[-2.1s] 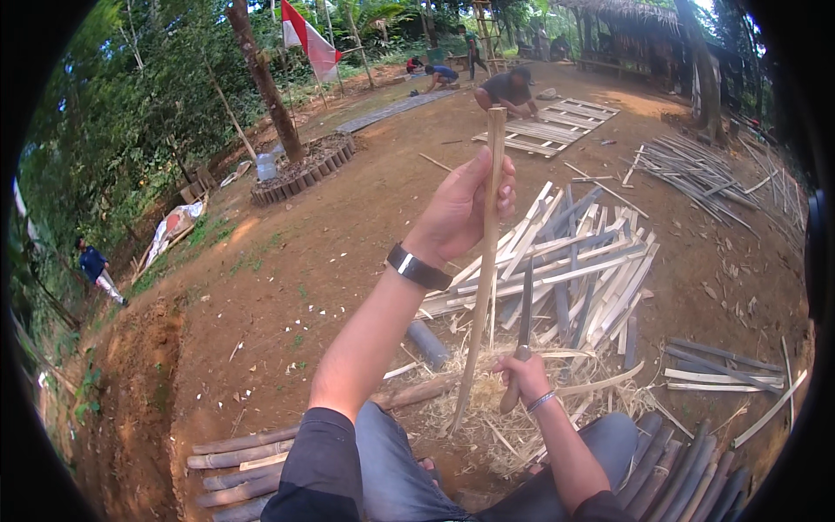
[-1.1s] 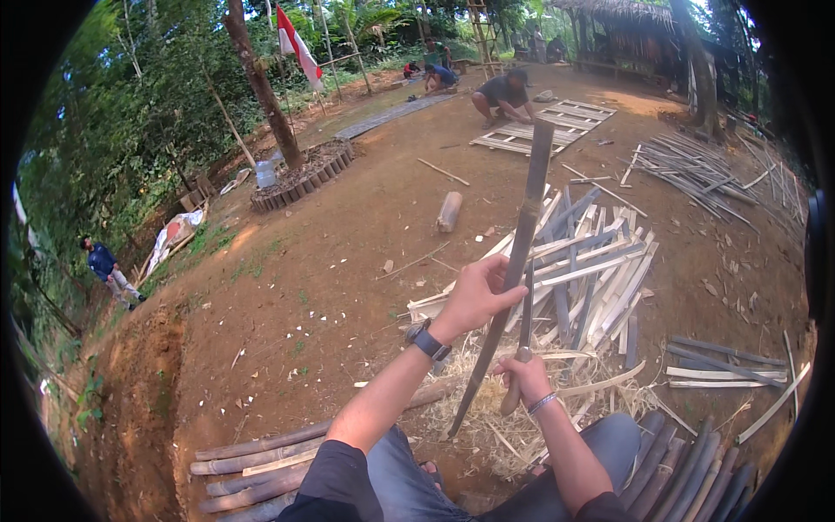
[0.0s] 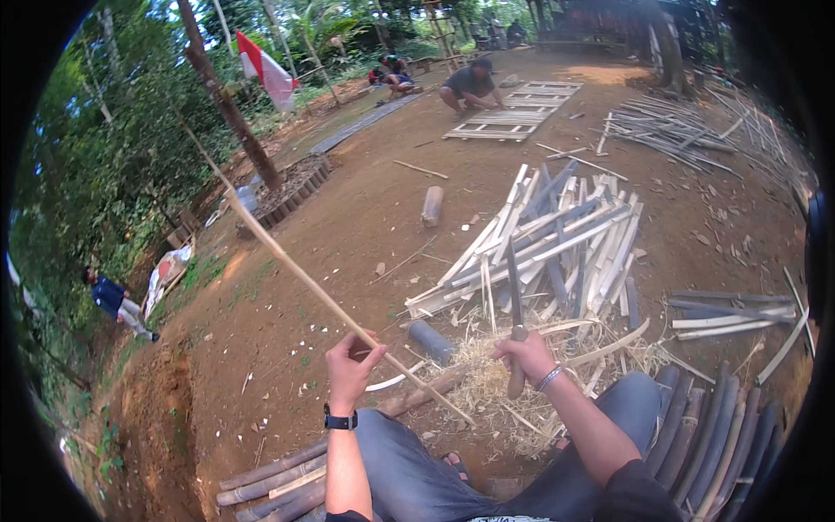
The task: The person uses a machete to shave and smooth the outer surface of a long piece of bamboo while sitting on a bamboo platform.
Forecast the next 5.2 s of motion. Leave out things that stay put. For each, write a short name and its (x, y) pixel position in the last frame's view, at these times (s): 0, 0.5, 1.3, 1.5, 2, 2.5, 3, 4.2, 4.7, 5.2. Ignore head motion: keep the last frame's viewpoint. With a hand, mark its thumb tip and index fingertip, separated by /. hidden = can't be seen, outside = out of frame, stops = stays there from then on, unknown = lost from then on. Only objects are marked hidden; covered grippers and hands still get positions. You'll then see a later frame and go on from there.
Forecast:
long split bamboo strip: (313, 287) (334, 331) (282, 318) (291, 299) (328, 308) (321, 292) (328, 277) (349, 293) (347, 306) (345, 305)
machete with wooden handle: (517, 317) (519, 314) (523, 310) (527, 308) (526, 308) (505, 309) (484, 340) (401, 358) (419, 368) (446, 385)
left hand: (380, 348)/(372, 340) (381, 360)/(373, 352) (295, 303)/(313, 331) (303, 285)/(319, 312) (306, 274)/(317, 288) (247, 250)/(275, 251) (256, 202)/(288, 225) (231, 210)/(268, 225) (213, 225)/(253, 235) (218, 219)/(249, 237)
right hand: (498, 344)/(499, 350) (498, 339)/(498, 347) (506, 333)/(508, 338) (508, 331)/(510, 336) (507, 335)/(508, 344) (496, 347)/(502, 357) (493, 371)/(508, 383) (419, 385)/(424, 417) (430, 393)/(436, 420) (450, 402)/(449, 428)

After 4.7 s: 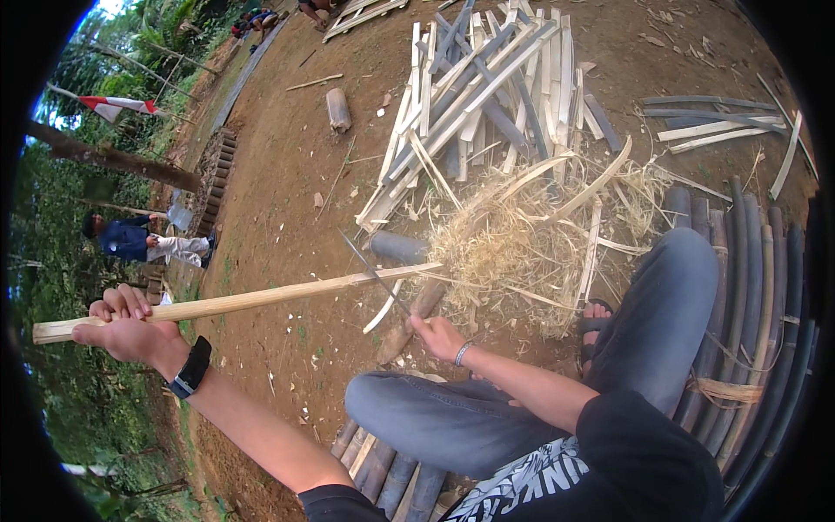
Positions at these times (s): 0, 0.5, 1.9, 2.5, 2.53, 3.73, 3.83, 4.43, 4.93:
long split bamboo strip: (245, 300) (249, 296) (228, 319) (238, 307) (233, 306) (204, 320) (206, 316) (253, 316) (262, 295)
machete with wooden handle: (391, 294) (435, 292) (468, 268) (437, 250) (435, 252) (403, 297) (401, 292) (423, 290) (430, 280)
left hand: (73, 337)/(107, 310) (78, 321)/(111, 309) (125, 298)/(172, 306) (132, 279)/(178, 290) (129, 280)/(174, 291) (90, 331)/(144, 298) (84, 318)/(141, 289) (126, 350)/(180, 320) (137, 315)/(199, 287)
right hand: (417, 317)/(439, 341) (448, 309)/(461, 335) (467, 283)/(478, 287) (438, 289)/(444, 287) (437, 294)/(445, 292) (434, 319)/(437, 355) (433, 318)/(437, 354) (461, 321)/(464, 358) (458, 305)/(459, 343)

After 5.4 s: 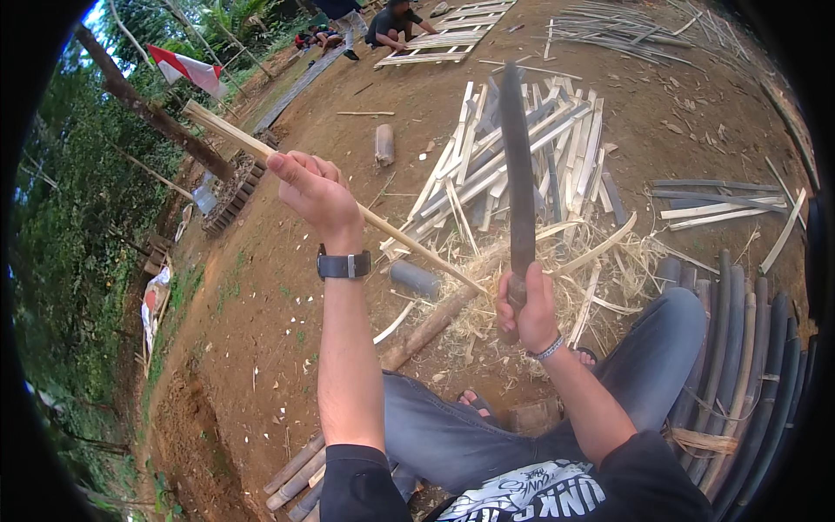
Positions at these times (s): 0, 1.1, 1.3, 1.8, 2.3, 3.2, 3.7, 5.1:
long split bamboo strip: (365, 214) (404, 183) (406, 177) (399, 187) (376, 201) (396, 191) (404, 154) (376, 169)
machete with wooden handle: (522, 215) (487, 233) (493, 240) (471, 265) (466, 241) (475, 203) (479, 267) (505, 256)
left hand: (266, 159)/(311, 179) (311, 114)/(349, 144) (309, 108)/(349, 142) (301, 123)/(338, 152) (273, 147)/(315, 171) (299, 123)/(341, 149) (348, 77)/(381, 116) (307, 103)/(348, 134)
right hand: (537, 261)/(504, 299) (507, 259)/(494, 303) (507, 280)/(493, 321) (488, 285)/(486, 326) (486, 265)/(478, 308) (503, 244)/(492, 301) (477, 305)/(497, 318) (525, 287)/(534, 287)

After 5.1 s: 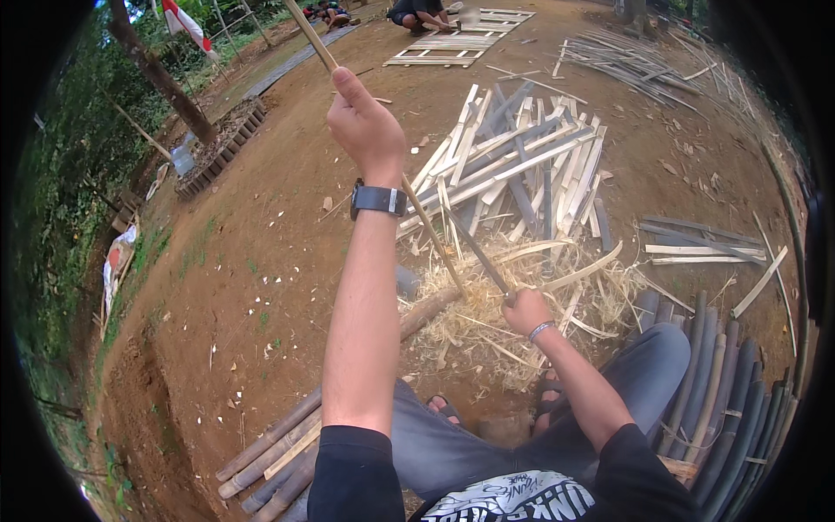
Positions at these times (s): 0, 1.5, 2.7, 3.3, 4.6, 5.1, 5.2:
long split bamboo strip: (395, 163) (426, 159) (437, 190) (429, 191) (415, 169) (426, 169) (424, 177)
machete with wooden handle: (491, 270) (466, 280) (474, 290) (487, 271) (463, 285) (493, 338) (477, 311)
left hand: (337, 71)/(368, 118) (393, 47)/(409, 97) (406, 26)/(428, 49) (393, 30)/(412, 55) (361, 52)/(386, 105) (389, 31)/(416, 73) (378, 39)/(403, 80)
right hand: (507, 304)/(516, 305) (478, 302)/(477, 335) (472, 305)/(477, 325) (471, 309)/(481, 314) (458, 321)/(468, 325) (484, 367)/(487, 370) (471, 342)/(473, 348)

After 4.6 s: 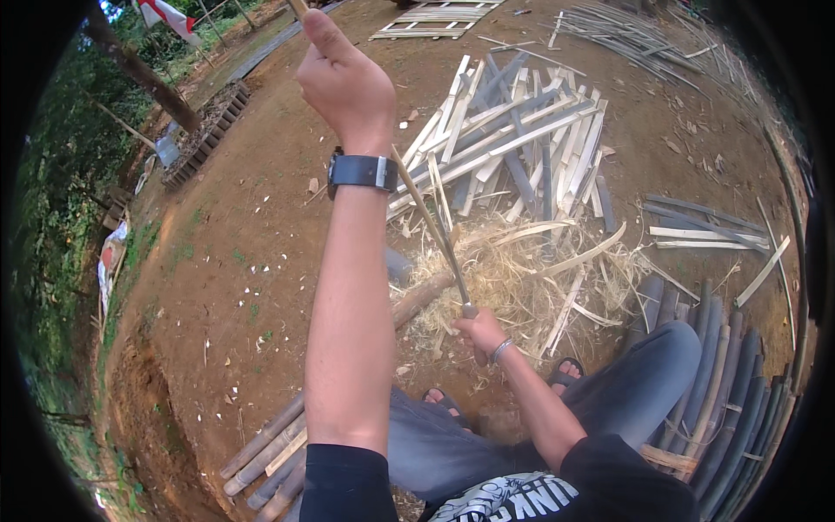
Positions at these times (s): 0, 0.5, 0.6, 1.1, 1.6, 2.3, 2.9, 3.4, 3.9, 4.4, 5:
long split bamboo strip: (395, 157) (409, 156) (407, 166) (308, 169) (403, 101) (430, 149) (472, 150) (449, 142) (428, 149) (460, 162) (467, 172)
machete with wooden handle: (458, 277) (491, 327) (474, 299) (510, 242) (602, 206) (469, 281) (486, 226) (488, 258) (501, 237) (475, 301) (479, 282)
left hand: (317, 15)/(357, 79) outside/(393, 37) outside/(378, 47) (372, 184)/(378, 206) (443, 140)/(441, 165) (373, 29)/(393, 79) (442, 15)/(447, 70) (418, 17)/(427, 72) (380, 24)/(403, 74) (401, 23)/(427, 89) (392, 35)/(413, 101)
right hand: (453, 317)/(465, 321) (483, 358)/(485, 360) (469, 333)/(471, 339) (527, 300)/(543, 305) (603, 266)/(611, 271) (476, 306)/(481, 340) (505, 279)/(501, 316) (493, 301)/(489, 337) (507, 292)/(497, 327) (478, 322)/(484, 352) (492, 297)/(476, 326)

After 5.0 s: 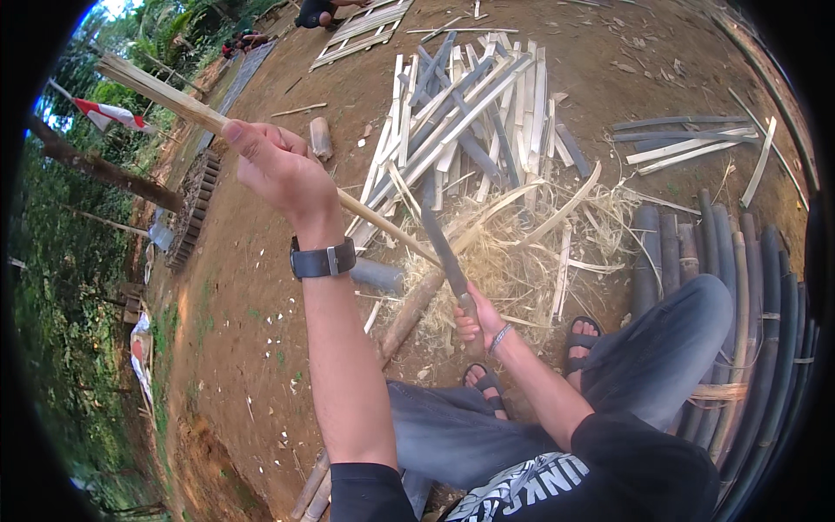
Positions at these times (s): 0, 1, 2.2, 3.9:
long split bamboo strip: (339, 197) (353, 203) (358, 222) (356, 239)
machete with wooden handle: (455, 274) (458, 283) (488, 310) (484, 291)
left hand: (221, 128)/(276, 158) (251, 89)/(305, 121) (240, 90)/(290, 108) (233, 107)/(279, 118)
right hand: (472, 284)/(465, 316) (461, 306)/(477, 327) (494, 343)/(506, 347) (493, 340)/(500, 340)

